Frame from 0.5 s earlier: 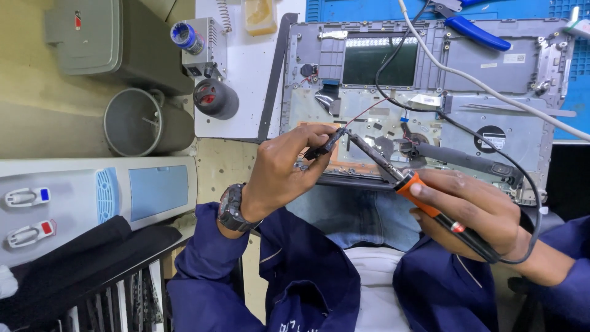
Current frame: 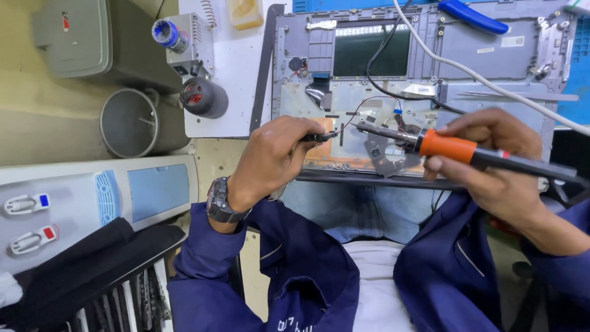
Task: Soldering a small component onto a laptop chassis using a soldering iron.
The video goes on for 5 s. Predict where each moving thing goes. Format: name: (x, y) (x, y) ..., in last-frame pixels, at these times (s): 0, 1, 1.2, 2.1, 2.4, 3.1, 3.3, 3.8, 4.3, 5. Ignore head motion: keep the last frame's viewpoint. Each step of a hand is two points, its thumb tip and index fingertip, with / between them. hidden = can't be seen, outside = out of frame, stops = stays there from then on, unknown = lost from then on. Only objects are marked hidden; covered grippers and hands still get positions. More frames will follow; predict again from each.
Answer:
orange and black soldering iron: (452, 148) (437, 151) (436, 149) (438, 147) (439, 147) (437, 147) (438, 149) (439, 150) (439, 148) (484, 152)
small black plastic component: (317, 136) (329, 135) (330, 135) (331, 135) (331, 136) (332, 135) (331, 135) (331, 136) (332, 135) (323, 127)
left hand: (308, 138)/(319, 133) (319, 131)/(330, 127) (320, 131)/(331, 127) (322, 131)/(331, 128) (323, 132)/(332, 127) (321, 130)/(331, 127) (321, 131)/(332, 128) (321, 131)/(332, 128) (321, 131)/(332, 127) (329, 136)/(326, 123)
right hand: (426, 160)/(441, 132) (418, 154)/(422, 142) (418, 152)/(420, 140) (419, 150)/(423, 138) (419, 149)/(422, 137) (419, 150)/(423, 138) (420, 151)/(423, 139) (419, 153)/(425, 141) (421, 150)/(427, 138) (463, 164)/(475, 136)

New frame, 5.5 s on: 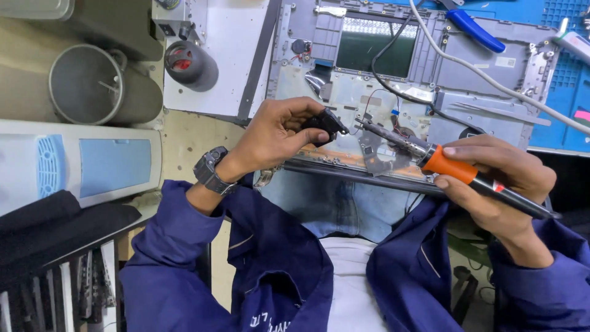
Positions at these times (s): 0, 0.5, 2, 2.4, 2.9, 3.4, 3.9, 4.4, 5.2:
orange and black soldering iron: (454, 168) (445, 170) (444, 194) (421, 203) (416, 196) (417, 197) (413, 198) stops
small black plastic component: (324, 126) (325, 127) (327, 143) stops
left hand: (327, 136)/(330, 120) (326, 134)/(331, 118) (312, 140)/(328, 137) (319, 143)/(333, 138) (311, 138)/(333, 139) (316, 142)/(332, 141) (313, 141)/(331, 141) (320, 145)/(331, 141) (323, 146)/(331, 141)
right hand: (435, 177)/(449, 153) (425, 182)/(438, 159) (432, 205)/(440, 183) (411, 210)/(414, 193) (406, 206)/(412, 190) (408, 204)/(416, 189) (403, 206)/(409, 191) stops

